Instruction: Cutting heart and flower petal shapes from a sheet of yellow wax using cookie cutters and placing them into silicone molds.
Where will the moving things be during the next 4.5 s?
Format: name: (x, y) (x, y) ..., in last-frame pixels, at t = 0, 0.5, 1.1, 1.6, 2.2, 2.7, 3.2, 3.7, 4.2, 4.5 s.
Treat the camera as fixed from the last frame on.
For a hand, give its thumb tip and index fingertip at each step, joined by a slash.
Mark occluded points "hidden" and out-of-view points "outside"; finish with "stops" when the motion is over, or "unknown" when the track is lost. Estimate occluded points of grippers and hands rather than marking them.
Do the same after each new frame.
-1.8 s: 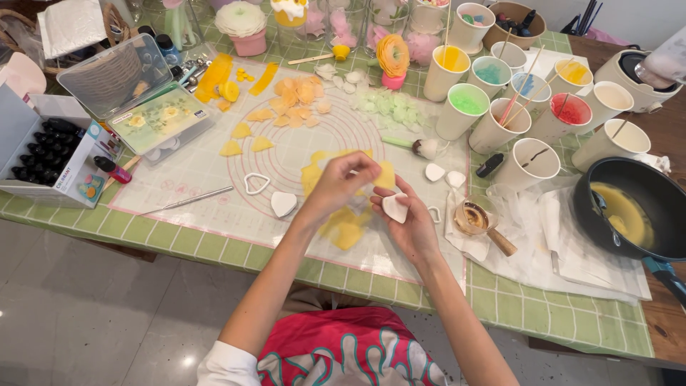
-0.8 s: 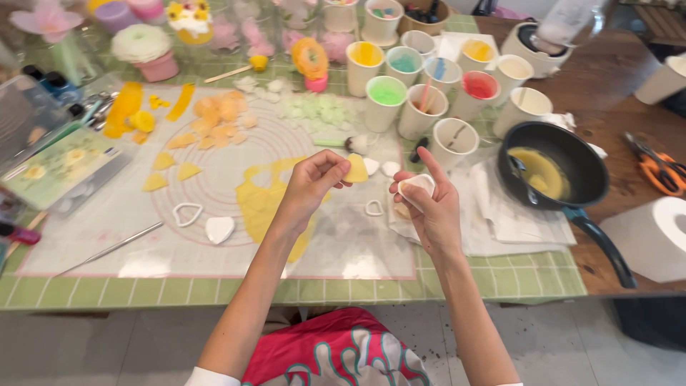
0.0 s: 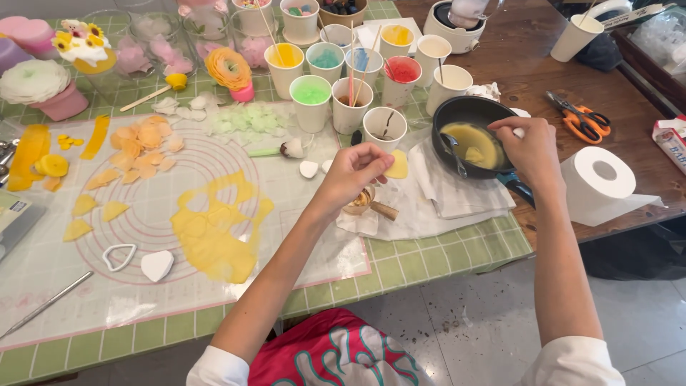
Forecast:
yellow wax petal: (397, 164) (391, 165) (390, 168) (396, 163) (474, 134) (463, 135) (443, 136) (300, 153) (252, 207) (260, 209)
white silicone petal mold, concave half: (518, 132) (515, 133) (513, 134) (520, 136) (511, 145) (502, 143) (522, 133) (327, 176) (265, 206) (265, 208)
left hand: (390, 160)/(390, 166) (385, 161)/(385, 167) (384, 162)/(383, 170) (390, 159)/(390, 165) (472, 131)/(469, 137) (460, 133)/(456, 139) (436, 137)/(436, 139) (290, 167)/(293, 159) (249, 209)/(245, 206) (253, 210)/(248, 208)
right hand: (500, 130)/(494, 125) (501, 137)/(494, 139) (489, 137)/(501, 115) (498, 143)/(498, 122) (489, 148)/(493, 141) (491, 143)/(485, 140) (503, 125)/(505, 119) (330, 167)/(310, 175) (271, 193)/(249, 195) (276, 193)/(252, 201)

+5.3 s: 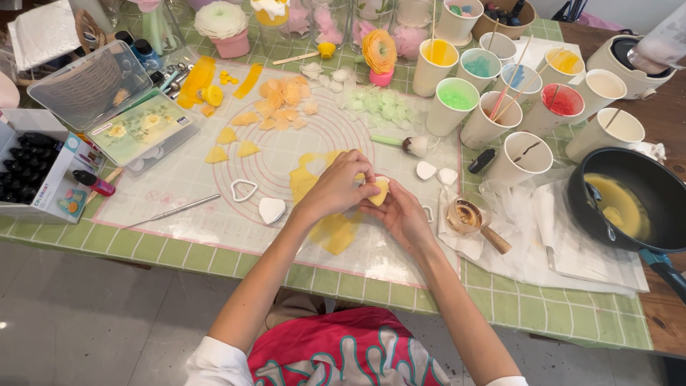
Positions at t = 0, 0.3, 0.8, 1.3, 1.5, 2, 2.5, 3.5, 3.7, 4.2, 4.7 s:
white silicone petal mold, lid half: (271, 209) (271, 209) (271, 209) (271, 209) (271, 209) (273, 211) (358, 190) (382, 189) stops
left hand: (378, 194)/(368, 187) (376, 190)/(370, 184) (379, 185)/(370, 179) (371, 181)/(369, 178) (371, 186)/(372, 179) (279, 226)/(275, 197) (363, 203)/(357, 175) (389, 203)/(380, 164) (392, 204)/(387, 165) (394, 216)/(385, 169) (383, 197)/(383, 180)
right hand: (395, 182)/(372, 179) (391, 186)/(373, 178) (380, 199)/(370, 178) (385, 191)/(371, 181) (380, 193)/(369, 182) (383, 194)/(375, 182) (389, 190)/(379, 180) (401, 186)/(379, 181) (405, 184)/(381, 180) (393, 189)/(380, 178) (387, 199)/(384, 185)

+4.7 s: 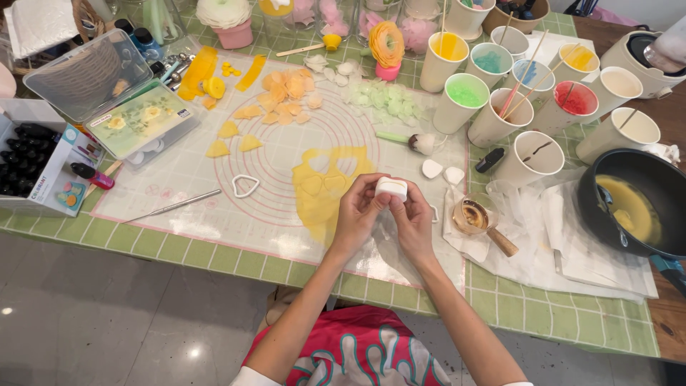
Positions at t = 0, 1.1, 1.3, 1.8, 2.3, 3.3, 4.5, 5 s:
white silicone petal mold, concave half: (391, 194) (390, 197) (390, 194) (387, 193) (383, 198) (379, 203) stops
white silicone petal mold, lid half: (391, 188) (389, 191) (389, 188) (383, 190) (371, 198) (267, 199) stops
left hand: (388, 194)/(388, 176) (388, 193)/(382, 193) (388, 190)/(382, 185) (386, 210)/(383, 168) (374, 210)/(371, 181) (344, 196)/(345, 177) (368, 206)/(371, 192) (364, 205)/(366, 193)
right hand: (392, 197)/(389, 182) (390, 198)/(390, 188) (392, 195)/(389, 182) (410, 186)/(384, 177) (390, 195)/(377, 181) (394, 209)/(378, 189) (388, 215)/(376, 189) (386, 217)/(375, 193)

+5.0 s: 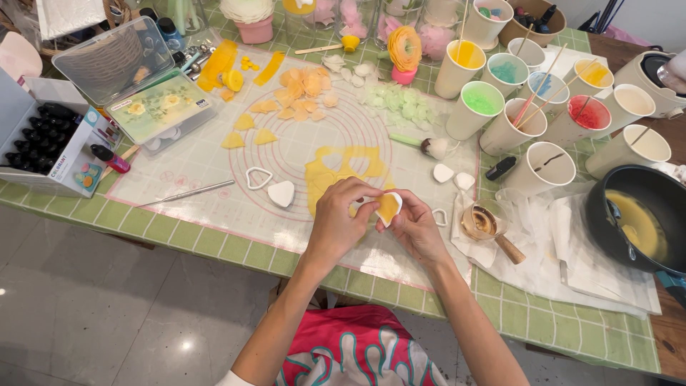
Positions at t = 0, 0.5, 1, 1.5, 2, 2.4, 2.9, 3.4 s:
yellow wax petal: (388, 207) (387, 204) (388, 209) (388, 204) (387, 206) (386, 206) (387, 203) (365, 197)
left hand: (376, 205)/(379, 193) (370, 197)/(373, 192) (373, 200)/(371, 195) (375, 207)/(378, 198) (379, 203)/(376, 201) (383, 204)/(383, 186) (378, 203)/(379, 199) (368, 190)/(364, 188)
right hand: (396, 218)/(386, 194) (401, 208)/(386, 197) (403, 212)/(389, 200) (400, 211)/(390, 195) (393, 217)/(387, 192) (390, 217)/(386, 186) (396, 214)/(389, 186) (405, 208)/(402, 191)

